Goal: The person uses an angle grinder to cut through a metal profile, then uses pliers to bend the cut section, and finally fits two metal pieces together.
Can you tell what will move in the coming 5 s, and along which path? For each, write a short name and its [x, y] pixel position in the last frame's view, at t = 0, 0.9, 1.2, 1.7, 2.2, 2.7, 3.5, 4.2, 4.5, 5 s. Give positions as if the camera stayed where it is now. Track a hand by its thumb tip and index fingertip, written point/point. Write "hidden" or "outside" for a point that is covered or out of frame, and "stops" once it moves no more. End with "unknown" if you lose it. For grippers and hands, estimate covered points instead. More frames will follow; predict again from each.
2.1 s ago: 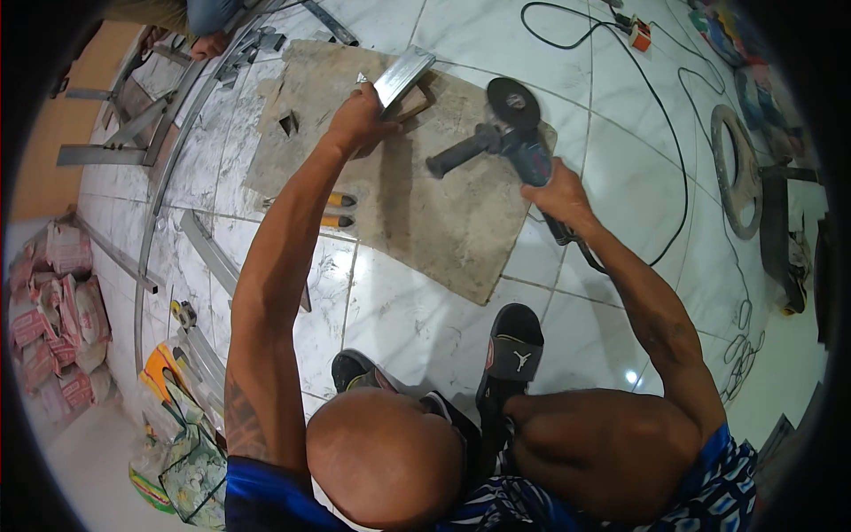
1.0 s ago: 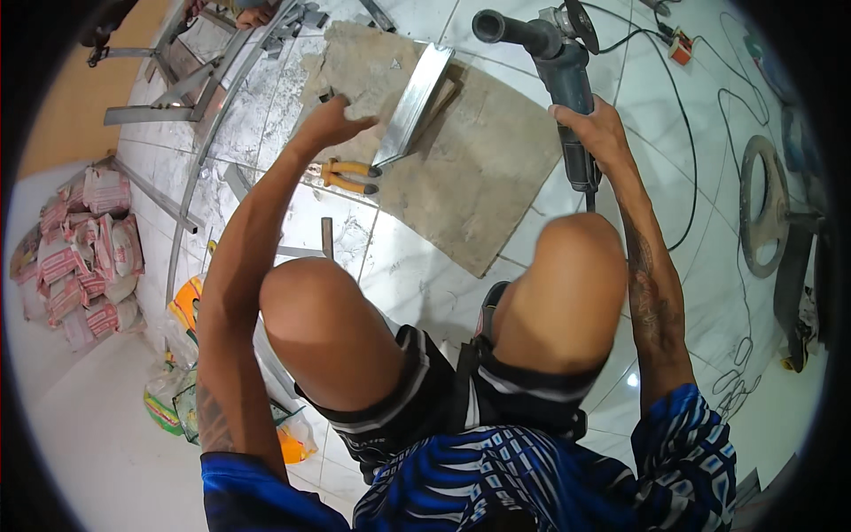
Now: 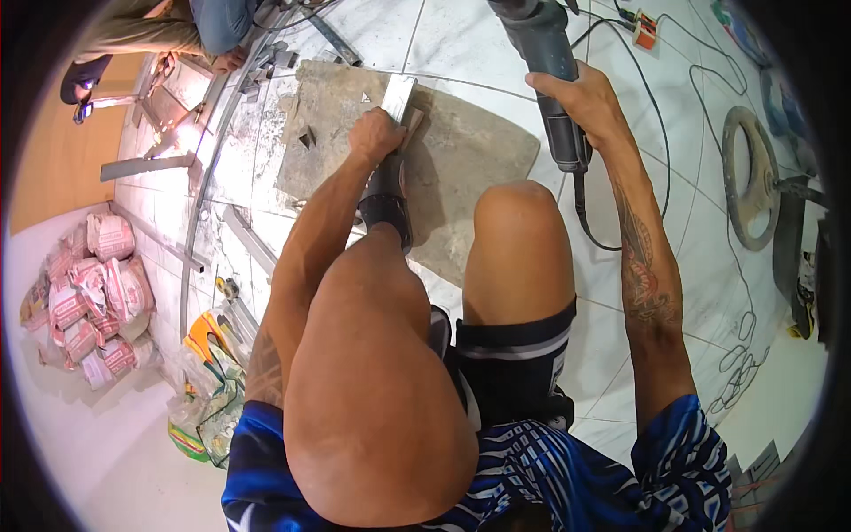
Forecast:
dark corded angle grinder: [549, 64] [433, 50] [400, 59] [375, 109] [374, 105] [387, 102] [379, 105] [385, 111] [384, 109] [397, 115]
short silver metal profile: [390, 122] [387, 73] stops
left hand: [405, 129]/[379, 124] [369, 62]/[346, 31] [363, 79]/[347, 46] [348, 118]/[333, 87] [346, 113]/[332, 92] [389, 80]/[389, 89] [353, 105]/[337, 82] [379, 99]/[385, 115] [394, 88]/[391, 102] [404, 95]/[375, 116]
right hand: [531, 81]/[544, 84] [425, 66]/[437, 73] [391, 83]/[402, 92] [369, 125]/[381, 136] [369, 125]/[383, 131] [382, 128]/[394, 132] [383, 133]/[400, 132] [383, 143]/[403, 138] [389, 140]/[405, 139] [399, 144]/[422, 129]

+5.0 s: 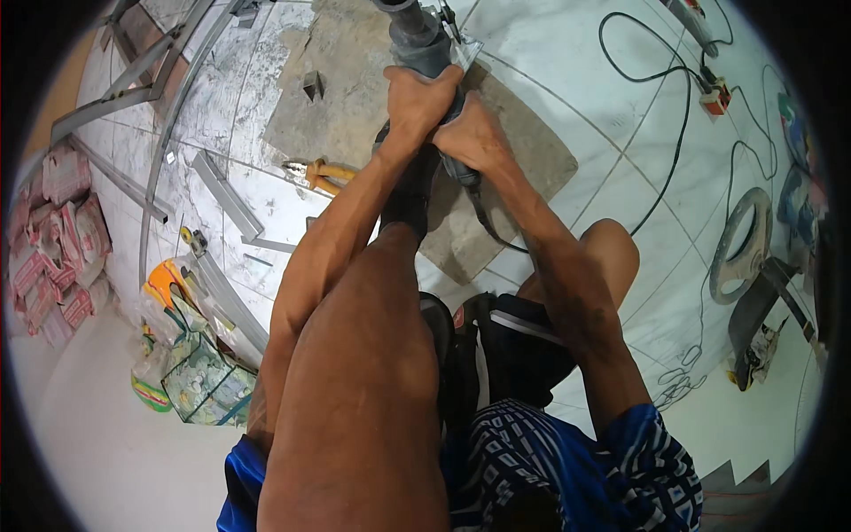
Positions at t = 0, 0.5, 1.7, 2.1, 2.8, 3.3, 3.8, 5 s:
right hand: [432, 128]/[458, 112] [428, 125]/[451, 116] [422, 123]/[450, 115] [419, 122]/[435, 113] stops

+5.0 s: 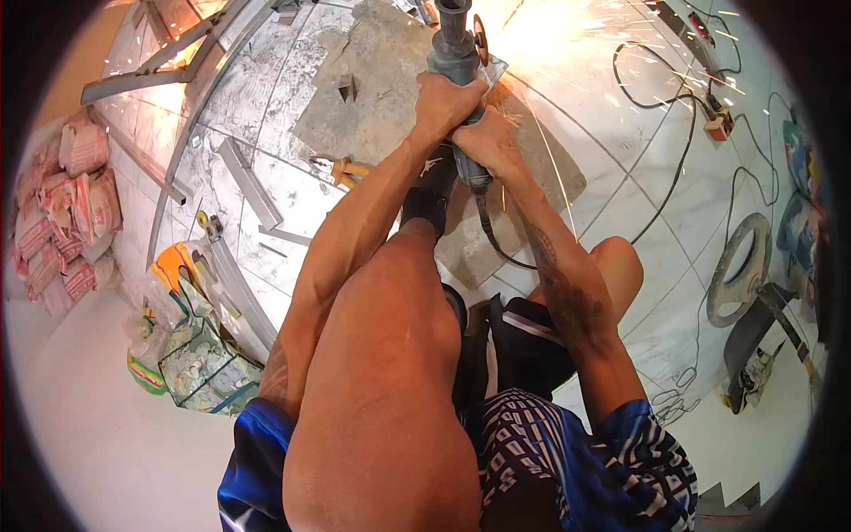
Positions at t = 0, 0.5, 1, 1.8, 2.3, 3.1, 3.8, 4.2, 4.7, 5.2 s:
dark corded angle grinder: [461, 94] [454, 97] [455, 97] [462, 99] [441, 108] [457, 105] [464, 105] [466, 104] [454, 109] [461, 108]
left hand: [476, 86]/[421, 87] [474, 88]/[419, 88] [475, 88]/[421, 89] [477, 89]/[423, 93] [475, 94]/[418, 95] [474, 98]/[435, 105] [482, 98]/[423, 100] stops
right hand: [446, 131]/[454, 124] [444, 130]/[452, 124] [439, 132]/[455, 120] [444, 138]/[459, 133] [440, 141]/[453, 130] [446, 141]/[455, 129] [447, 144]/[459, 132] [451, 145]/[463, 140] stops

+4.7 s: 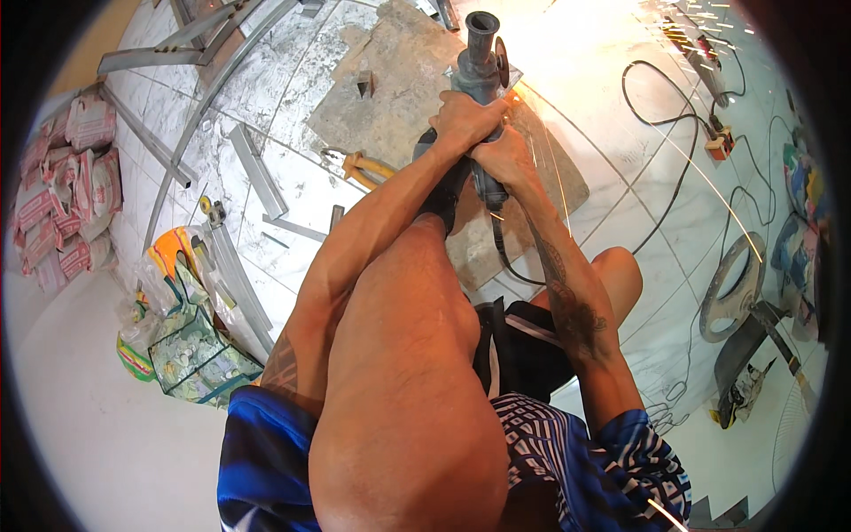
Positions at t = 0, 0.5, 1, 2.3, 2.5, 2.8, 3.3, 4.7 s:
dark corded angle grinder: [483, 110] [490, 110] [491, 111] [490, 117] [486, 117] [495, 116] [506, 115] [484, 120]
right hand: [474, 145]/[484, 143] [479, 148]/[488, 144] [474, 150]/[486, 147] [481, 156]/[491, 149] [482, 158]/[486, 152] [485, 156]/[488, 154] [491, 157]/[495, 153] [483, 157]/[487, 153]

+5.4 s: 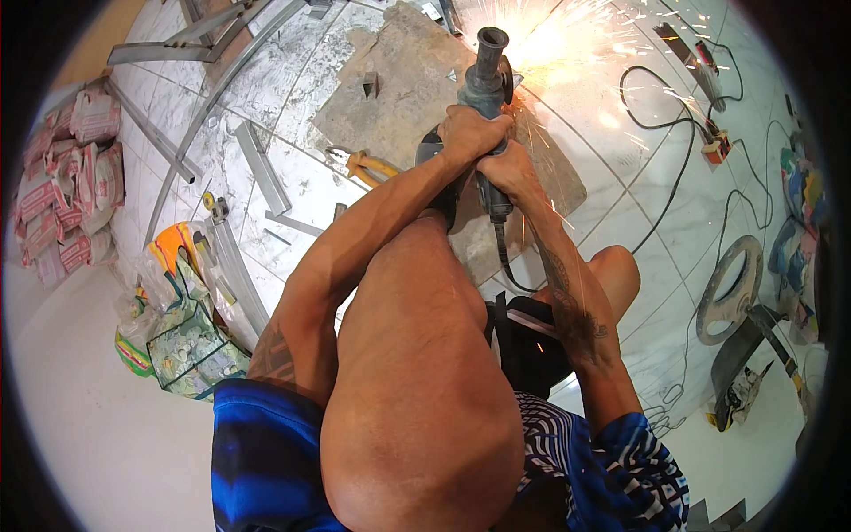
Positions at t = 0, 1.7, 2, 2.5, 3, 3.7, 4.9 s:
dark corded angle grinder: [487, 122] [481, 116] [467, 118] [481, 114] [483, 107] [477, 105] [477, 102]
left hand: [507, 120]/[458, 118] [502, 114]/[443, 108] [497, 113]/[439, 112] [503, 109]/[440, 109] [500, 105]/[444, 104] [499, 100]/[446, 99] [497, 99]/[445, 98]
right hand: [479, 162]/[483, 157] [466, 153]/[478, 148] [464, 154]/[474, 150] [472, 152]/[478, 148] [466, 144]/[476, 134] [466, 142]/[475, 135] [463, 138]/[472, 131]

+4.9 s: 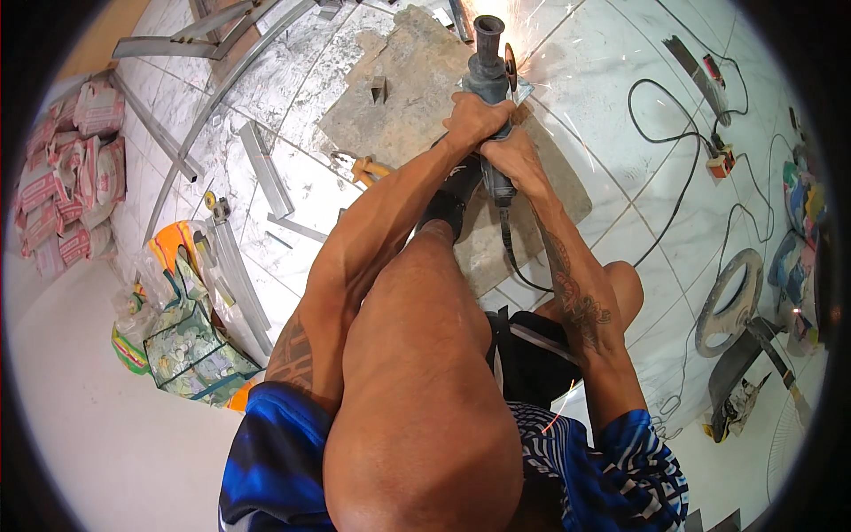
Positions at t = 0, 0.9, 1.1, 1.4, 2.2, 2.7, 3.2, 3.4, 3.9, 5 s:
dark corded angle grinder: [492, 110] [606, 124] [624, 137] [656, 161] [671, 179] [667, 182] [664, 185] [662, 190] [658, 193] [574, 153]
short silver metal profile: [521, 94] [498, 115] [495, 117] [488, 117] [494, 133] [495, 140] [489, 124] [488, 125] [482, 123] [473, 119]
left hand: [512, 109]/[459, 105] [510, 132]/[474, 106] [497, 135]/[476, 115] [491, 124]/[475, 106] [499, 145]/[492, 128] [497, 150]/[495, 136] [490, 137]/[478, 112] [486, 142]/[476, 109] [481, 127]/[470, 113] [468, 134]/[451, 101]
right hand: [477, 146]/[485, 140] [582, 145]/[588, 149] [599, 158]/[603, 160] [627, 172]/[630, 172] [652, 186]/[647, 190] [647, 189]/[642, 192] [643, 195]/[640, 198] [642, 198]/[639, 200] [636, 203]/[636, 204] [554, 190]/[562, 186]

